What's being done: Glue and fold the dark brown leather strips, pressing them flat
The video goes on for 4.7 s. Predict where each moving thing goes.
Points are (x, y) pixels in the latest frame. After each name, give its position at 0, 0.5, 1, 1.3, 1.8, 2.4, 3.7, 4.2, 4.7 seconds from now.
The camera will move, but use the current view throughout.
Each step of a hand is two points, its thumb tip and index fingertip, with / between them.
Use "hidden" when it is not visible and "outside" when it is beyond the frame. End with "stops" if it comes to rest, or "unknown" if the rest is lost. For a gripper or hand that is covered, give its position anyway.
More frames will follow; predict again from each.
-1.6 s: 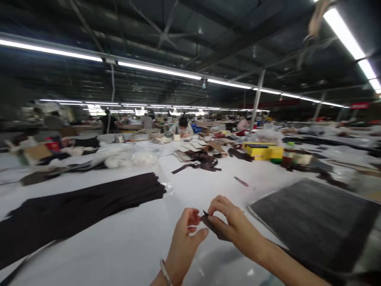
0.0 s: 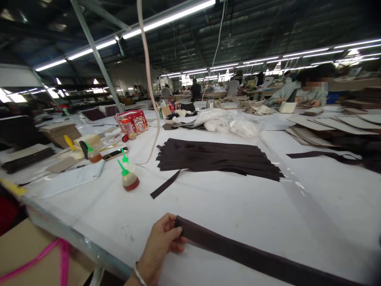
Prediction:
dark brown leather strip: (280, 268) (251, 254) (243, 248) (242, 248) (240, 247) (234, 244) (258, 254) (272, 259) (285, 264)
left hand: (186, 226)/(182, 224) (169, 230)/(169, 222) (167, 243)/(175, 231) (166, 242)/(174, 231) (167, 242)/(174, 230) (166, 241)/(173, 229) (165, 237)/(184, 225) (169, 240)/(189, 230) (189, 242)/(206, 234)

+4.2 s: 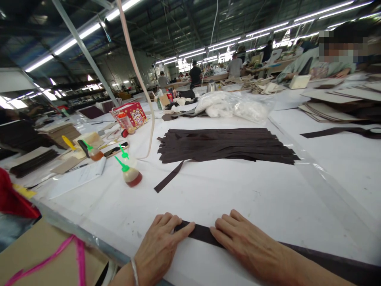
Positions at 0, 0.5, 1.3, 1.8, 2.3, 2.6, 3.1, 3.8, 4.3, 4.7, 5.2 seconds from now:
dark brown leather strip: (295, 254) (311, 261) (336, 276) (334, 280) (300, 267) (297, 268) (312, 273) (313, 273) (321, 276) (318, 275) (322, 276)
left hand: (176, 235)/(196, 224) (198, 238)/(216, 229) (221, 248)/(247, 239) (242, 250)/(267, 244) (305, 278)/(336, 269) (306, 275)/(341, 274) outside outside outside outside outside
right hand: (223, 238)/(219, 243) (249, 247)/(240, 250) (321, 272)/(324, 284) outside outside outside outside outside outside outside outside

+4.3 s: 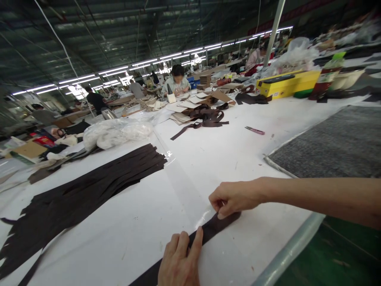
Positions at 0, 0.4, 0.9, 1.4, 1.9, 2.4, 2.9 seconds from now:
dark brown leather strip: (152, 275) (150, 276) (154, 273) (164, 264) (176, 253) (189, 246) (176, 258)
left hand: (183, 252)/(199, 227) (184, 252)/(200, 227) (189, 250)/(201, 229) (191, 243)/(210, 220) (202, 234)/(219, 215) (212, 229)/(226, 212) (214, 236)/(225, 212)
right hand: (224, 219)/(222, 216) (232, 210)/(226, 212) (224, 209)/(224, 217) (233, 210)/(230, 212) (245, 204)/(243, 206) (257, 199)/(248, 198) (253, 211)/(230, 205)

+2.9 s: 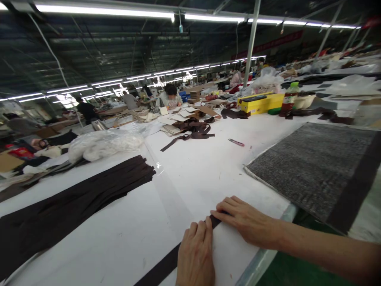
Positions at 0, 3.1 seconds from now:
dark brown leather strip: (158, 273) (84, 201)
left hand: (197, 246)/(207, 221) outside
right hand: (232, 218)/(212, 214) (139, 166)/(146, 169)

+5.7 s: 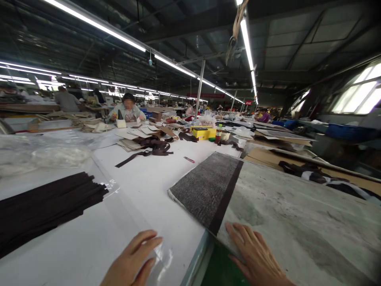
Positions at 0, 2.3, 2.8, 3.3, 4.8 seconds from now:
dark brown leather strip: (229, 193) (263, 164) (220, 202) (131, 280) outside
large glue-stained gray board: (283, 222) (141, 282) stops
left hand: (159, 255)/(170, 240) (207, 243)/(211, 230) unknown
right hand: (237, 251)/(228, 227) (300, 102)/(277, 116) unknown

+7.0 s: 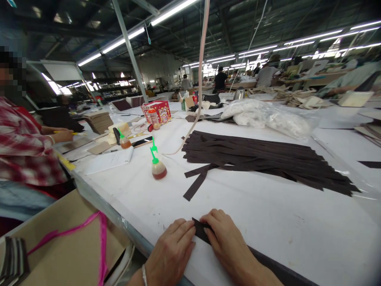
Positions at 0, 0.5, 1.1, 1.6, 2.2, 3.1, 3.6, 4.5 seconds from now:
dark brown leather strip: (286, 274) (284, 273) (283, 272) outside outside outside outside outside
left hand: (191, 242)/(200, 230) (190, 242)/(200, 229) (187, 237)/(196, 229) (190, 233)/(206, 225) (191, 236)/(215, 230) (206, 240)/(230, 241) outside/(303, 284) outside
right hand: (210, 228)/(199, 225) (211, 236)/(198, 230) (212, 237)/(194, 217) (223, 245)/(217, 244) (245, 257)/(235, 254) outside outside outside

